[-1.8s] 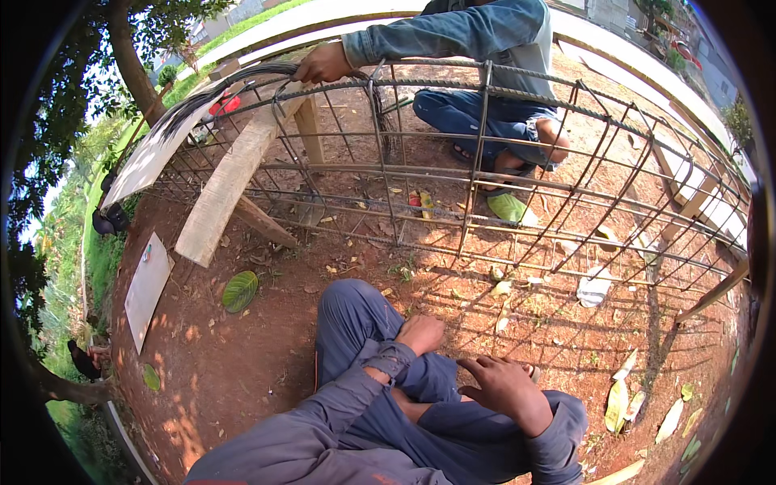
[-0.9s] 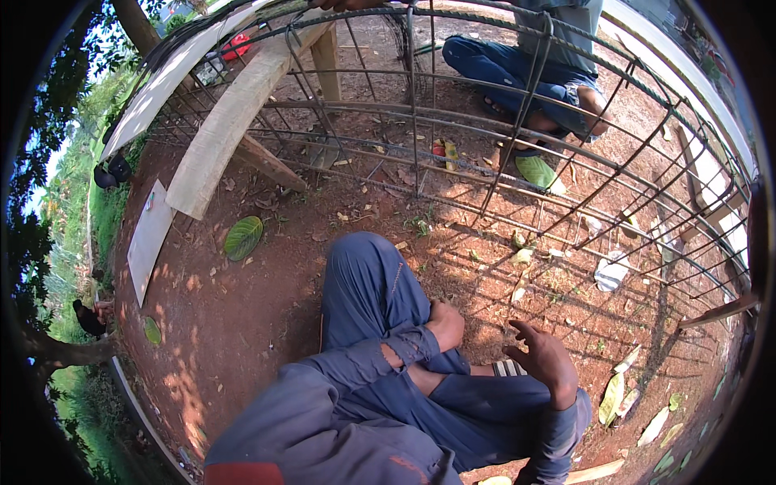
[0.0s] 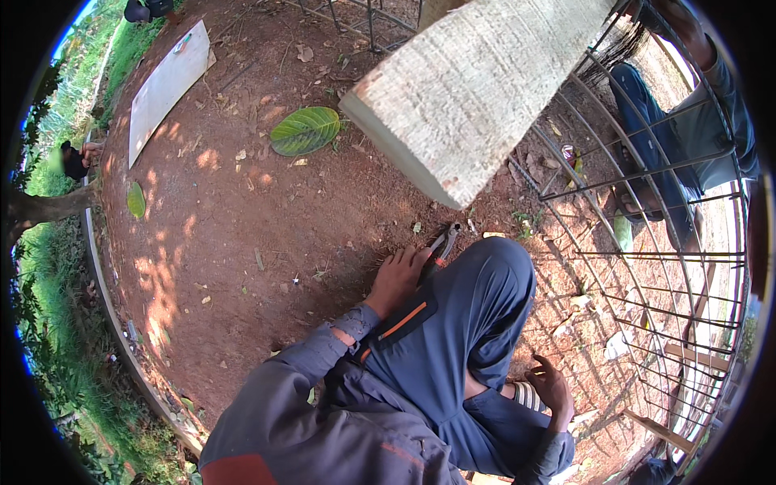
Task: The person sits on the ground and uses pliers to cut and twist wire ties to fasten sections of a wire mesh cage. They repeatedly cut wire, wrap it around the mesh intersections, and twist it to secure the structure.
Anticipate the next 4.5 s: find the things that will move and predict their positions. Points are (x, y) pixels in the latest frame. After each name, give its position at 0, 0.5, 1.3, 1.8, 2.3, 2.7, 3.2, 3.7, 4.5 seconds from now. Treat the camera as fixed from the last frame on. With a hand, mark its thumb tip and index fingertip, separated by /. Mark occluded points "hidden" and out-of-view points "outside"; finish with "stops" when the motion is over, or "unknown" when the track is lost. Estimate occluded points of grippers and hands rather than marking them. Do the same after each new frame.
black pliers with orange-marked handles: (441, 246) (425, 239) (599, 364) (555, 325) (525, 321) (530, 335) stops
short piece of tie wire: hidden hidden (474, 186) (474, 186) (468, 186) (609, 303) (584, 315) (578, 323) (583, 326)
left hand: (418, 273)/(426, 253) (413, 269)/(410, 242) (558, 379)/(571, 363) (457, 198)/(459, 188) (466, 208)/(466, 201) (616, 282)/(614, 280) (582, 313)/(582, 310) (575, 322)/(572, 319) (582, 323)/(578, 322)
right hand: (528, 376)/(536, 358) (527, 373)/(535, 354) (587, 354)/(580, 333) (542, 334)/(549, 322) (522, 328)/(541, 314) (575, 334)/(581, 316) (573, 330)/(591, 319) (578, 340)/(585, 327) (574, 344)/(592, 335)

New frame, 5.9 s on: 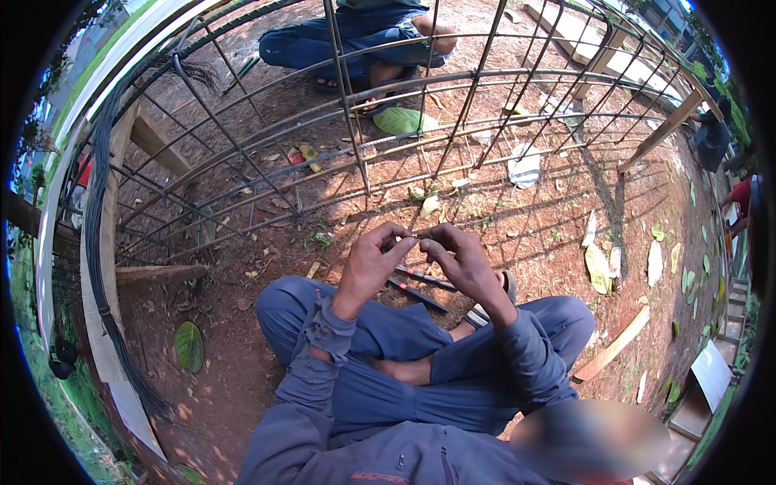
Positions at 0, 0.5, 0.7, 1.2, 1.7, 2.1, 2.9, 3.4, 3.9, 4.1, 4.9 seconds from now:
short piece of tie wire: (416, 236) (411, 233) (408, 231) (420, 237) (432, 253) (418, 251) (424, 246) (428, 235) (434, 238) (432, 248) (429, 247)
left hand: (411, 242)/(408, 241) (411, 239)/(405, 241) (401, 235)/(398, 239) (412, 248)/(412, 238) (418, 264)/(421, 260) (416, 259)/(420, 259) (414, 249)/(416, 249) (421, 238)/(418, 233) (425, 247)/(427, 235) (423, 253)/(427, 244) (416, 255)/(418, 251)
right hand: (422, 246)/(425, 239) (425, 251)/(428, 218) (432, 255)/(424, 225) (432, 248)/(427, 235) (442, 244)/(434, 234) (432, 263)/(425, 246) (431, 254)/(439, 246) (435, 237)/(437, 238) (446, 243)/(442, 237) (447, 249)/(443, 244) (438, 250)/(436, 244)

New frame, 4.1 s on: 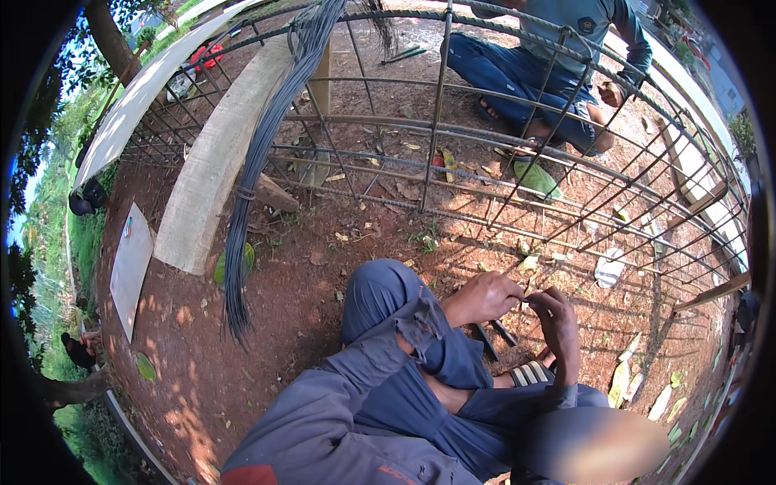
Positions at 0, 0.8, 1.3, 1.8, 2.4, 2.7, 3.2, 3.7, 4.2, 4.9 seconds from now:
short piece of tie wire: (523, 299) (521, 298) (520, 283) (515, 283) (526, 288) (527, 286) (516, 280) (516, 277) (515, 276) (549, 272)
left hand: (515, 300)/(519, 294) (511, 299)/(510, 297) (501, 284)/(501, 281) (493, 282)/(495, 287) (506, 289)/(509, 297) (506, 289)/(509, 297) (502, 279)/(503, 287) (502, 275)/(501, 278) (503, 271)/(504, 274) (509, 290)/(510, 250)
right hand: (533, 306)/(532, 300) (526, 303)/(527, 298) (532, 294)/(534, 288) (535, 288)/(533, 277) (558, 279)/(545, 270) (560, 277)/(546, 270) (541, 273)/(537, 267) (539, 271)/(534, 267) (543, 271)/(532, 266) (562, 279)/(549, 270)

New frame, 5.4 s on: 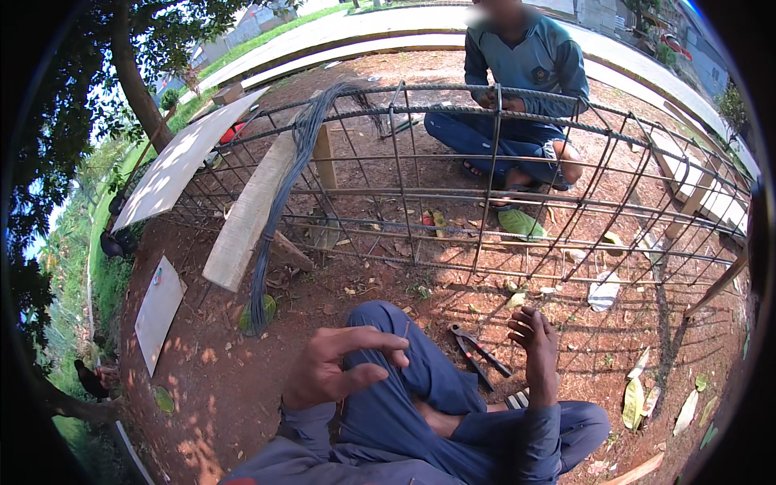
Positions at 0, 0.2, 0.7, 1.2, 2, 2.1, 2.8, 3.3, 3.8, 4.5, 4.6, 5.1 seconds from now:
long bundle of dark tie wire: (289, 176) (289, 176) (302, 169) (324, 193) (349, 181) (353, 180) (358, 184) (360, 190) (355, 201) (350, 204) (351, 205) (355, 208)
long thin strands of tie wire: hidden hidden hidden hidden hidden hidden (360, 234) (349, 243) (349, 250) (343, 247) (344, 248) (349, 249)
left hand: (384, 370)/(400, 337) (231, 286)/(230, 263) (289, 265)/(294, 266) (322, 259)/(340, 258) (369, 301)/(378, 303) (358, 301)/(367, 300) (353, 205)/(357, 216) (327, 206)/(335, 210) (341, 215)/(345, 218) (337, 213)/(337, 224) (335, 213)/(336, 223) (330, 210)/(344, 216)
right hand: (536, 313)/(523, 310) (517, 340)/(508, 332) (490, 367)/(484, 358) (472, 380)/(463, 371) (373, 270)/(374, 262) (362, 275)/(365, 268) (376, 284)/(376, 269) (370, 285)/(373, 267) (364, 287)/(367, 270) stops

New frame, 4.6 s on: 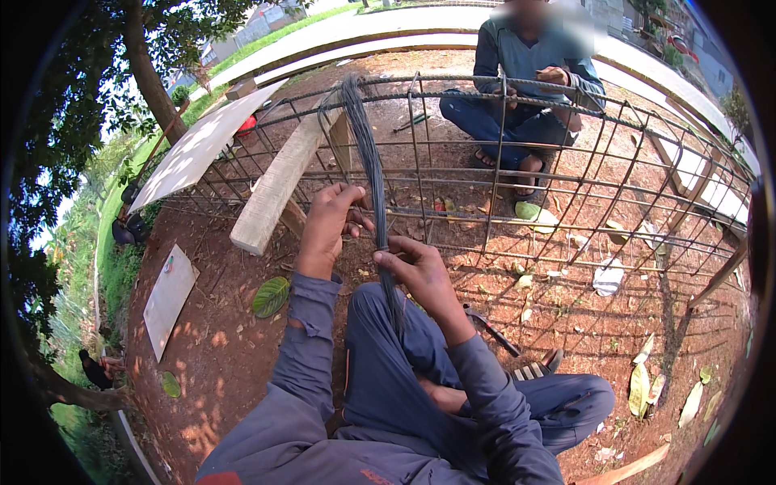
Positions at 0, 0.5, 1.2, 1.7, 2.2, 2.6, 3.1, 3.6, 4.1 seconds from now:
long thin strands of tie wire: (367, 218) (373, 218) (340, 187) (241, 247) (220, 315) (252, 317) (302, 314) (301, 320) (350, 337)
left hand: (360, 185)/(360, 196) (357, 182)/(368, 189) (298, 122)/(313, 122) (85, 196)/(99, 163) (87, 323)/(80, 266) (142, 310)/(163, 261) (148, 239)/(185, 236) (121, 241)/(142, 245) (126, 234)/(153, 224)
right hand: (378, 257)/(381, 242) (382, 252)/(383, 240) (380, 251)/(384, 240) (375, 256)/(381, 242) (395, 251)/(405, 220) (289, 325)/(271, 290) (451, 370)/(447, 365) (562, 412)/(562, 401) (577, 455)/(576, 449)

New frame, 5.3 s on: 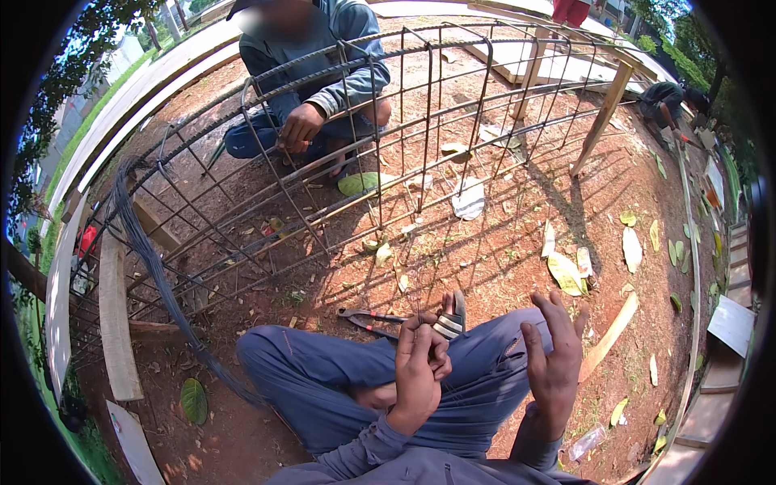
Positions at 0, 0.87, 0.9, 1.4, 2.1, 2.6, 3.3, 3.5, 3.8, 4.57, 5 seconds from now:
long thin strands of tie wire: (467, 333) (441, 344) (442, 343) (418, 333) (415, 335) (413, 336) (413, 336) (417, 337) (412, 325) (407, 278) (393, 232)
left hand: (422, 327)/(432, 319) (437, 369)/(452, 362) (437, 368)/(453, 361) (409, 353)/(432, 348) (413, 347)/(433, 347) (409, 344)/(429, 345) (405, 340)/(425, 346) (410, 343)/(431, 351) (403, 334)/(425, 337) (373, 250)/(364, 226) (368, 192)/(370, 176)
right hand: (522, 325)/(535, 294) (458, 302)/(463, 277) (457, 303)/(463, 277) (432, 314)/(435, 288) (424, 326)/(426, 298) (422, 330)/(418, 309) (420, 328)/(414, 313) (422, 327)/(411, 317) (419, 311)/(408, 305) (434, 291)/(427, 290) (429, 255)/(421, 243)

